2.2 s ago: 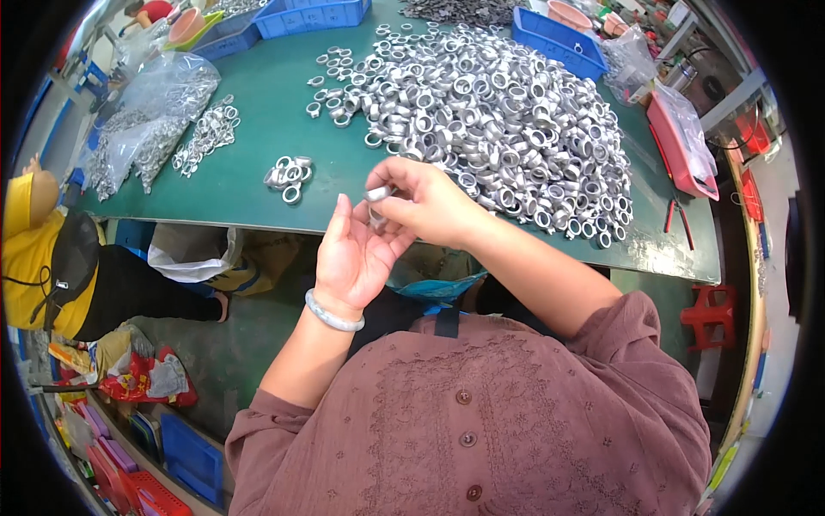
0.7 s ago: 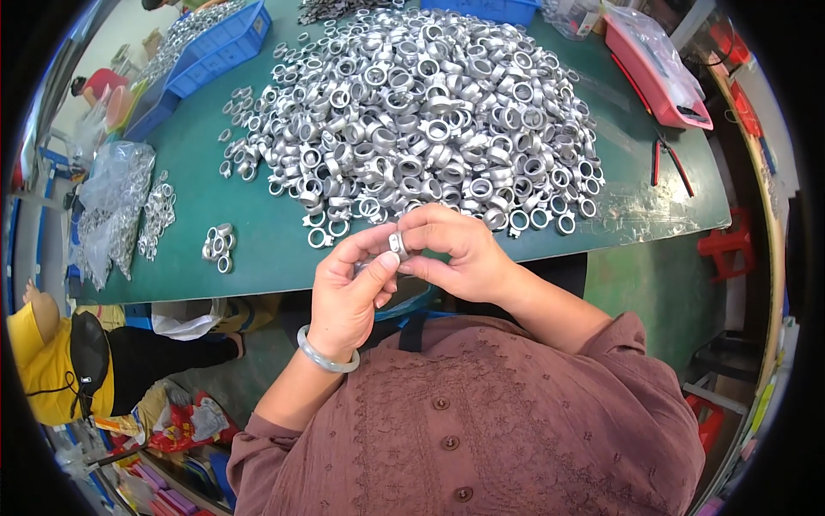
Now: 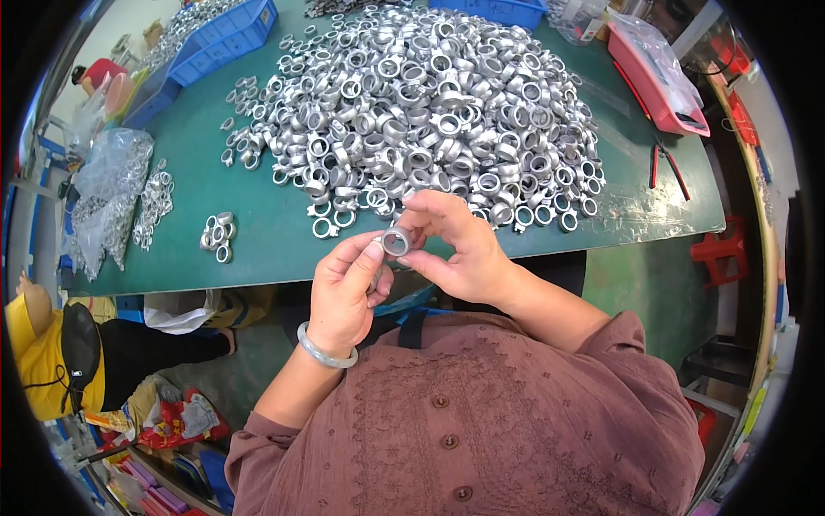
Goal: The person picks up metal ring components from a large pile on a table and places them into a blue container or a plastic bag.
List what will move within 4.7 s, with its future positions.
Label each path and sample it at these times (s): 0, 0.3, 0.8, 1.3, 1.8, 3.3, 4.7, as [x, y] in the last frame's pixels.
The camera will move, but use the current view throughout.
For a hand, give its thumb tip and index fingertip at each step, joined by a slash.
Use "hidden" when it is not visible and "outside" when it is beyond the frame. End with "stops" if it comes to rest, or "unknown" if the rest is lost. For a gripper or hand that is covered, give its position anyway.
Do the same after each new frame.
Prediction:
silver metal ring: [396, 243] [396, 244] [391, 261] hidden hidden hidden hidden
silver metal ring: hidden hidden hidden [325, 284] [351, 294] [375, 280] hidden
silver metal ring: hidden hidden hidden [320, 296] hidden [364, 311] [376, 277]
left hand: [373, 246]/[387, 234] [375, 252]/[383, 229] [375, 267]/[374, 236] [311, 278]/[324, 252] [314, 261]/[360, 235] [342, 276]/[369, 275] [334, 285]/[350, 239]
right hand: [406, 259]/[408, 201] [409, 257]/[401, 228] [401, 266]/[389, 244] [391, 295]/[375, 288] [373, 304]/[348, 277] [390, 301]/[370, 277] [389, 288]/[367, 263]

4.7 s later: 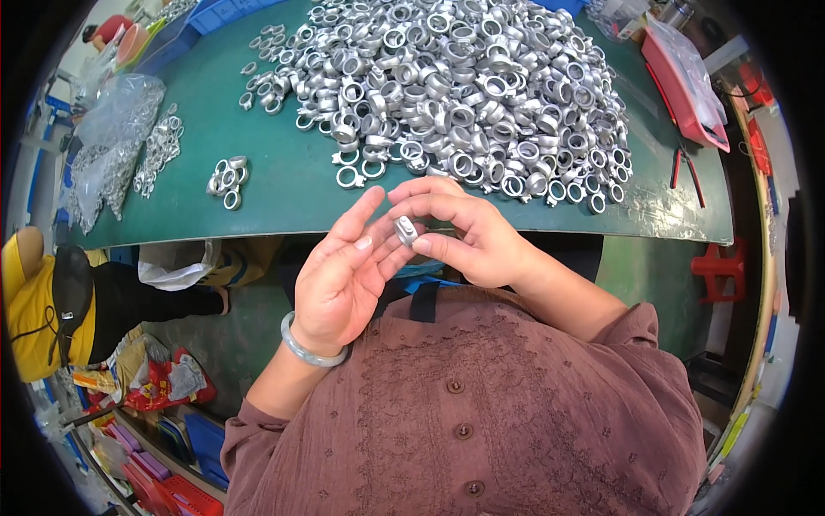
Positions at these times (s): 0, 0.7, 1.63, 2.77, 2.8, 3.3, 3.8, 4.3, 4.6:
silver metal ring: [406, 231] [406, 230] [383, 247] hidden hidden hidden hidden hidden hidden
handful of silver metal rings: [228, 181] [228, 181] [228, 181] [241, 166] [241, 166] [246, 154] stops
blue plastic bag: [425, 273] [425, 273] [425, 273] [425, 273] [425, 273] [425, 273] [425, 273] [425, 255] [442, 261]
left hand: [361, 235]/[381, 188] [390, 241]/[388, 196] [369, 241]/[339, 191] [251, 169]/[238, 153] [250, 168]/[239, 153] [246, 159]/[240, 153] [249, 153]/[241, 149] [246, 153]/[244, 147] [247, 153]/[246, 144]
right hand: [420, 244]/[398, 215] [422, 234]/[398, 224] [418, 261]/[401, 212] [410, 264]/[399, 254] [409, 265]/[399, 254] [417, 262]/[401, 252] [432, 250]/[421, 238] [467, 288]/[467, 285] [472, 318]/[472, 313]

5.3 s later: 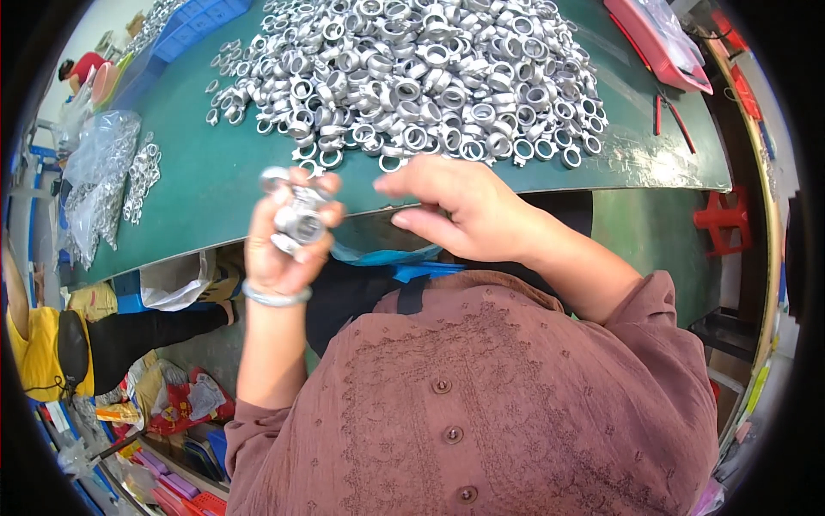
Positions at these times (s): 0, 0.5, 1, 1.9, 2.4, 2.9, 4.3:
handful of silver metal rings: [298, 218] [368, 231] [366, 220] [386, 223] [386, 226] [381, 223] [323, 229]
silver metal ring: [275, 179] [351, 192] [372, 167] [391, 166] [403, 174] [400, 176] hidden
left hand: [273, 188]/[297, 176] [349, 199]/[381, 188] [344, 194]/[389, 185] [370, 179]/[400, 197] [373, 177]/[401, 202] [390, 196]/[390, 190] [301, 204]/[327, 182]
right hand: [402, 224]/[385, 190] [365, 197]/[350, 185] [383, 152]/[370, 150] [405, 159]/[383, 149] [409, 165]/[393, 160] [417, 187]/[394, 131] [464, 244]/[456, 240]

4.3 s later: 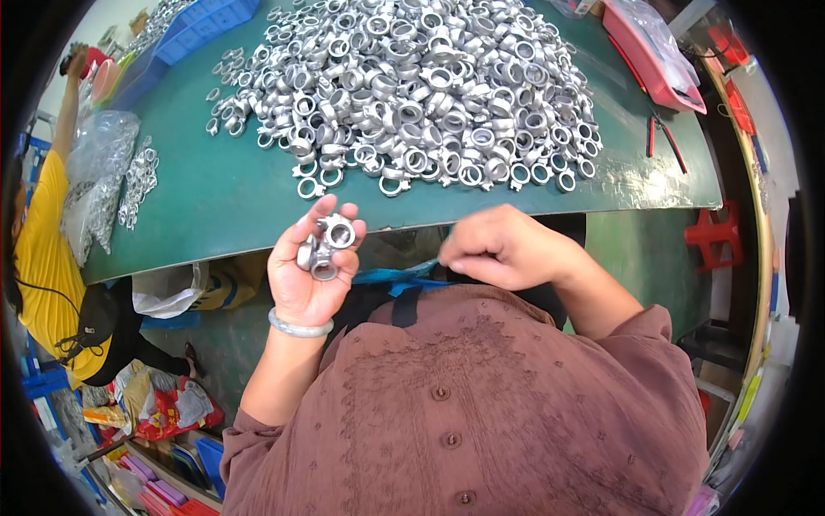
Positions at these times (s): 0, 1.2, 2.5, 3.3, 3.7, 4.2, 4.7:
handful of silver metal rings: [326, 245] [265, 252] [322, 305] [295, 275] [309, 290] [363, 269] [371, 265]
blue plastic bag: [402, 255] [373, 318] [379, 246] [398, 262] [401, 270] [399, 297] [399, 297]
left hand: [303, 218]/[329, 196] [255, 228]/[265, 219] [332, 300]/[341, 260] [310, 287]/[312, 283] [323, 300]/[331, 293] [346, 232]/[383, 229] [352, 234]/[389, 219]
right hand: [462, 263]/[455, 259] [430, 345]/[408, 325] [465, 181]/[466, 156] [482, 278]/[487, 271] [496, 293]/[494, 282] [435, 269]/[426, 242] [399, 280]/[386, 232]

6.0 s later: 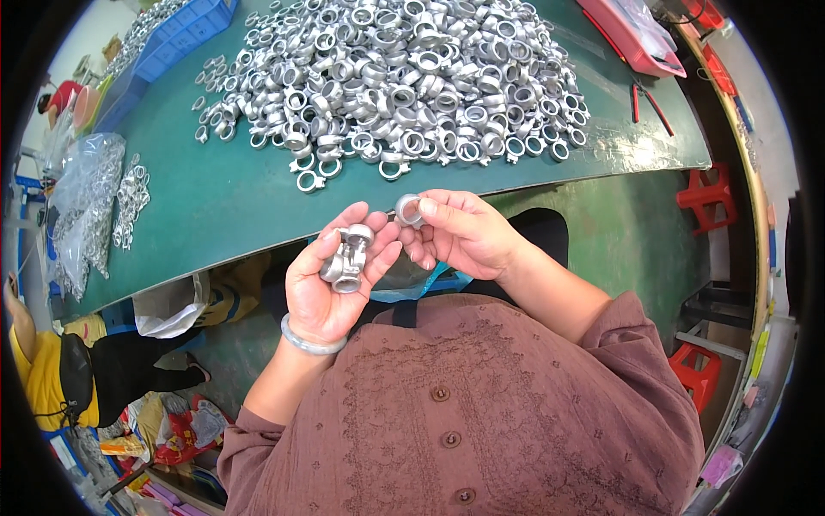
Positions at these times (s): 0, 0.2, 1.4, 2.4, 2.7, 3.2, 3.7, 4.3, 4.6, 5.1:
handful of silver metal rings: [347, 258] [345, 259] [372, 279] [352, 271] [346, 267] [358, 260] [363, 282] [360, 277] [353, 272] [372, 281]
silver metal ring: [410, 210] [410, 214] [390, 233] [397, 238] [397, 238] hidden hidden hidden hidden hidden
silver metal ring: hidden hidden hidden hidden hidden hidden [388, 246] [403, 228] [406, 227] hidden
silver metal ring: hidden hidden hidden hidden hidden hidden hidden hidden [336, 253] [367, 251]
left hand: [327, 231]/[359, 206] [323, 231]/[357, 209] [359, 233]/[394, 235] [380, 247]/[389, 225] [328, 224]/[366, 211] [323, 213]/[384, 219] [361, 237]/[386, 241] [370, 242]/[382, 238] [323, 225]/[370, 226] [313, 212]/[394, 228]
right hand: [428, 201]/[401, 214] [421, 208]/[402, 220] [407, 248]/[403, 230] [411, 245]/[407, 230] [415, 245]/[407, 228] [390, 278]/[372, 254] [408, 262]/[396, 252] [419, 231]/[398, 197] [426, 223]/[399, 208] [394, 256]/[373, 231]

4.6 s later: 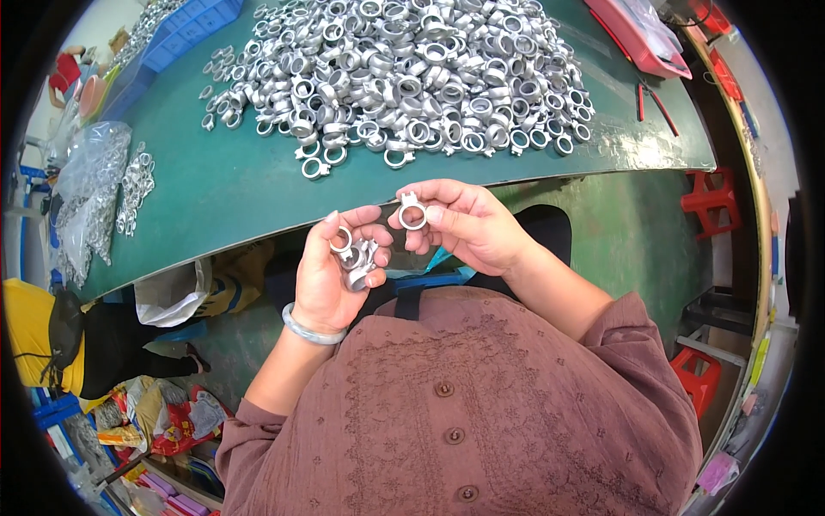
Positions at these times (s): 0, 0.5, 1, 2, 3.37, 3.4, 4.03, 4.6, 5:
handful of silver metal rings: [356, 258] [376, 267] [381, 271] [377, 269] [385, 269] [385, 270] [375, 260] [370, 259] [372, 269]
silver metal ring: [340, 239] [371, 238] [382, 237] [392, 220] [401, 237] [401, 237] [403, 238] hidden hidden
silver metal ring: hidden hidden hidden hidden hidden hidden hidden [372, 241] [390, 236]
left hand: [328, 210]/[375, 213] [318, 197]/[398, 216] [350, 207]/[405, 230] [354, 203]/[409, 230] [395, 255]/[409, 222] [397, 258]/[409, 220] [409, 262]/[401, 205] [324, 201]/[391, 202] [349, 211]/[394, 207]
right hand: [431, 211]/[404, 196] [398, 243]/[377, 216] [397, 237]/[390, 222] [408, 214]/[397, 214] [413, 251]/[398, 216] [414, 251]/[398, 214] [414, 254]/[393, 206] [404, 254]/[385, 232] [411, 252]/[399, 245]

